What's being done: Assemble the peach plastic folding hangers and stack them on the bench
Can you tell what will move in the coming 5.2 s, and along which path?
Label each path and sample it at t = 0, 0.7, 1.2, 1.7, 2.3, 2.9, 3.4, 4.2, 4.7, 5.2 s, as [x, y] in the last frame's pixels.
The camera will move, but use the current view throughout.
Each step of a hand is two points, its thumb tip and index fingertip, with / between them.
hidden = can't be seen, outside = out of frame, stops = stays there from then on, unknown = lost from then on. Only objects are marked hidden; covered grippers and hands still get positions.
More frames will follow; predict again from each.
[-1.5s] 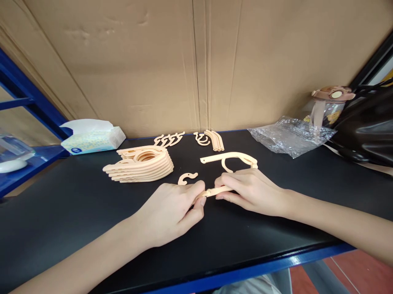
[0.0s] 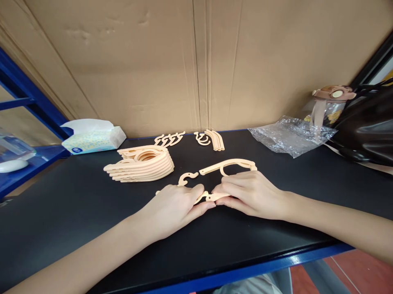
peach folding hanger body: [238, 170] [238, 171] [238, 172] [237, 174] [236, 175] [235, 176] [233, 173] [226, 180] [230, 184] [230, 182]
peach curved hanger clip: [201, 196] [204, 199] [206, 200] hidden hidden hidden [202, 207] [199, 205] [181, 178] [212, 181]
left hand: [211, 202]/[193, 206] [209, 205]/[196, 208] [209, 203]/[196, 207] [207, 205]/[193, 208] [209, 216]/[195, 209] [209, 215]/[195, 210] [208, 206]/[201, 211] [207, 205]/[199, 209] [196, 208]/[205, 213] [198, 196]/[216, 193]
right hand: [220, 201]/[218, 197] [221, 202]/[218, 200] [220, 202]/[220, 201] [220, 203]/[220, 203] [220, 204]/[221, 205] [218, 207]/[221, 204] [219, 209]/[219, 203] [226, 170]/[223, 177] [225, 167]/[223, 171] [225, 167]/[222, 170]

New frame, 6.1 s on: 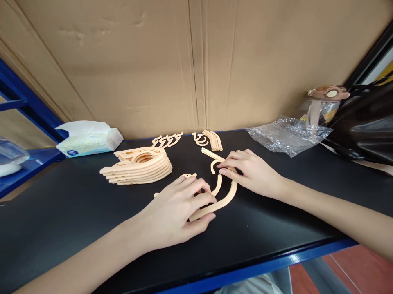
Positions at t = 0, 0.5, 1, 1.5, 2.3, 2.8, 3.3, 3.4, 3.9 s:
peach folding hanger body: [223, 184] [221, 183] [215, 189] [215, 190] [220, 209] [213, 196] [212, 189] [211, 189] [210, 184]
peach curved hanger clip: [214, 191] [203, 197] hidden hidden hidden hidden hidden hidden hidden
peach curved hanger clip: [183, 176] [183, 176] [183, 176] [183, 176] [183, 176] hidden hidden hidden [204, 185]
left hand: [209, 212]/[214, 208] [207, 208]/[221, 204] [207, 206]/[217, 207] [204, 203]/[212, 202] [211, 209]/[216, 204] [203, 195]/[211, 181] [179, 186]/[194, 181] [181, 187]/[192, 186] [196, 188]/[207, 178]
right hand: [223, 170]/[218, 170] [222, 175]/[217, 174] [222, 189]/[215, 189] [223, 194]/[214, 192] [223, 189]/[229, 193] [223, 222]/[231, 209] [221, 207]/[229, 204] [222, 203]/[227, 203] [220, 204]/[210, 193]

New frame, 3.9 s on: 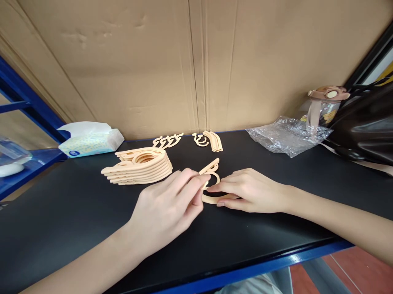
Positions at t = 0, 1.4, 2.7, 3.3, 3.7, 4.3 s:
peach folding hanger body: [210, 185] [213, 183] [201, 190] [203, 187] [202, 179] [203, 179]
peach curved hanger clip: [204, 185] [228, 165] [229, 167] [222, 172] stops
left hand: [196, 188]/[206, 178] [209, 198]/[217, 198] [202, 191]/[205, 182] [208, 198]/[204, 200] [203, 186]/[199, 189] [205, 187]/[200, 190]
right hand: [220, 204]/[210, 194] [226, 171]/[222, 165] [229, 172]/[222, 169] [223, 175]/[215, 173] [224, 174]/[226, 181] [224, 177]/[230, 184]

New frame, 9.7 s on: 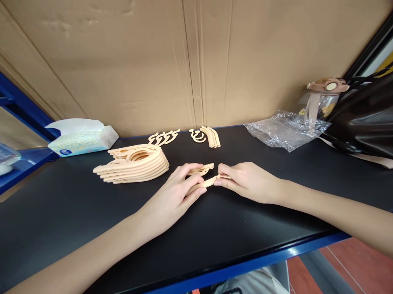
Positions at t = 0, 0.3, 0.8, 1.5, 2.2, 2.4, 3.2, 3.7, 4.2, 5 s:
right hand: [214, 182]/[226, 183] [215, 183]/[226, 183] [214, 183]/[224, 185] [214, 183]/[223, 184] [214, 187]/[218, 184] [214, 186]/[218, 183] [215, 184]/[216, 181] [217, 186]/[224, 184] stops

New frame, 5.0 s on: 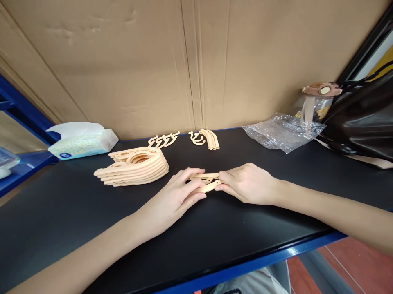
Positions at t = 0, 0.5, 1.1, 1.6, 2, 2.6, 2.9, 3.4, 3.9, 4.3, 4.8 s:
peach folding hanger body: [207, 182] [206, 182] [207, 182] [207, 182] [207, 182] [205, 181] [198, 186] [196, 187] [194, 194] [195, 198] [195, 194]
peach curved hanger clip: [220, 182] [223, 183] [224, 182] [222, 182] [221, 183] [227, 181] [226, 175] [224, 160] [221, 187] [215, 196] [209, 200]
left hand: [203, 194]/[207, 194] [203, 194]/[207, 193] [203, 193]/[209, 191] [203, 194]/[208, 192] [204, 193]/[207, 194] [203, 191]/[206, 188] [195, 181]/[201, 178] [196, 181]/[202, 172] [186, 178]/[199, 170] stops
right hand: [217, 187]/[226, 185] [217, 189]/[224, 186] [216, 189]/[222, 184] [215, 188]/[223, 187] [217, 189]/[221, 187] [219, 187]/[221, 184] [229, 175]/[225, 180] [226, 168]/[217, 162] [222, 214]/[219, 197] [230, 218]/[216, 204] [235, 209]/[213, 204]

